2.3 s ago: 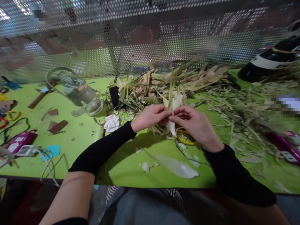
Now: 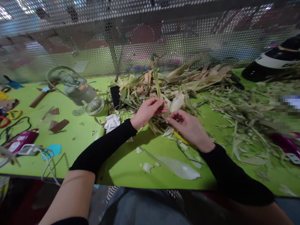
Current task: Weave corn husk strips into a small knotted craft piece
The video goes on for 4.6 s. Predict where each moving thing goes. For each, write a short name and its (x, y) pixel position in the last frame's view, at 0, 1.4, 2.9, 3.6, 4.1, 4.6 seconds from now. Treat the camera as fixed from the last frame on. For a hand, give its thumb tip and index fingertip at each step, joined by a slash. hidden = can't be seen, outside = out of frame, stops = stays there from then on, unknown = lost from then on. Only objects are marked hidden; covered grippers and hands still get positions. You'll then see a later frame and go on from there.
pale green corn husk strip bundle: (162, 105) (174, 111) (172, 113) (172, 114) (172, 113) (173, 110)
left hand: (164, 100)/(166, 103) (177, 113)/(170, 114) (170, 115)/(169, 118) (169, 117)/(167, 119) (171, 119)/(167, 118) (170, 110)/(167, 110)
right hand: (165, 118)/(171, 120) (170, 113)/(176, 115) (168, 116)/(173, 116) (170, 117)/(172, 120) (169, 119)/(174, 120) (173, 113)/(175, 114)

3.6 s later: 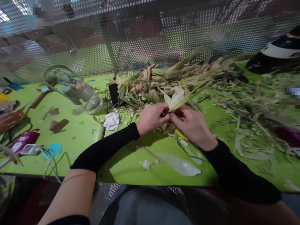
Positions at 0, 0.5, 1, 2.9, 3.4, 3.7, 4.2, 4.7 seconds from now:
pale green corn husk strip bundle: (172, 110) (172, 110) (172, 106) (155, 93) (151, 96) (156, 100) (151, 102) (155, 110)
narrow pale corn husk strip: hidden hidden hidden hidden hidden hidden (161, 105) (158, 114)
left hand: (168, 114)/(166, 115) (170, 116)/(166, 115) (169, 106)/(166, 107) (154, 90)/(156, 91) (149, 90)/(153, 92) (154, 92)/(159, 96) (155, 99)/(154, 105) (156, 105)/(156, 109)
right hand: (170, 114)/(172, 116) (168, 115)/(174, 116) (172, 110)/(174, 110) unknown

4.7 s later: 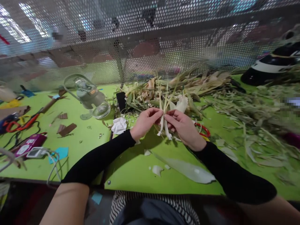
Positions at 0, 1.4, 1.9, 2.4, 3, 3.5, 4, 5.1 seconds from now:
pale green corn husk strip bundle: (162, 115) (161, 115) (158, 113) (158, 110) (170, 123) (174, 127) (179, 123) (174, 117)
left hand: (164, 111)/(163, 114) (168, 113)/(161, 118) (160, 108)/(157, 111) (162, 108)/(166, 107) (178, 128)/(175, 133) (187, 135)/(180, 133) (185, 127)/(181, 135) (175, 116)/(171, 125)
right hand: (161, 114)/(165, 116) (159, 117)/(162, 119) (157, 121)/(159, 122) (161, 116)/(162, 125) (165, 117)/(174, 125) (174, 111)/(180, 119) (178, 106)/(186, 112) (169, 110)/(170, 120)

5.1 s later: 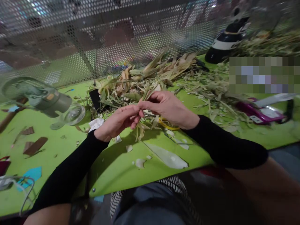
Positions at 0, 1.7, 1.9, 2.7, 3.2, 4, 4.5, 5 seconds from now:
pale green corn husk strip bundle: (142, 108) (100, 84) (97, 83) (107, 84) (117, 93) (134, 104) (134, 102) (134, 105)
thin corn husk tying strand: hidden hidden hidden (147, 102) (139, 93) (137, 102) (136, 102) (133, 109)
left hand: (143, 106)/(142, 116) (98, 74)/(105, 83) (97, 74)/(104, 83) (107, 78)/(113, 88) (118, 88)/(123, 95) (136, 99)/(138, 106) (134, 99)/(138, 104) (135, 101)/(141, 103)
right hand: (133, 101)/(139, 111) (147, 110)/(149, 110) unknown

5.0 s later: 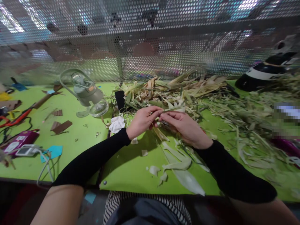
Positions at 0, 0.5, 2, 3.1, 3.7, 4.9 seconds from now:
thin corn husk tying strand: (160, 117) hidden (169, 107) (162, 111) (158, 119) (167, 116)
left hand: (163, 111)/(166, 113) (160, 114)/(165, 119) (163, 109)/(167, 112) (163, 105)/(160, 119) (159, 108)/(156, 118) (170, 115)/(164, 117)

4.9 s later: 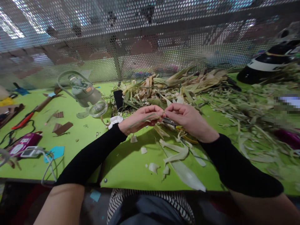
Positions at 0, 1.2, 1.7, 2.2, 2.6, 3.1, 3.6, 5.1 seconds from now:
thin corn husk tying strand: (164, 113) (163, 113) (163, 114) (164, 115) (165, 113) (165, 117) (165, 110) (158, 114)
left hand: (166, 112)/(161, 114) (168, 112)/(160, 113) (168, 114)/(160, 114) (165, 116)/(160, 116) (164, 115)/(157, 115) (167, 114)/(157, 108) (167, 111)/(155, 106) (161, 113)/(155, 112)
right hand: (160, 113)/(164, 117) (162, 115)/(160, 112) (165, 111)/(164, 115) (165, 110)/(165, 113) (167, 112)/(168, 115) (165, 112)/(172, 122) (165, 110)/(166, 108) (159, 115)/(162, 118)

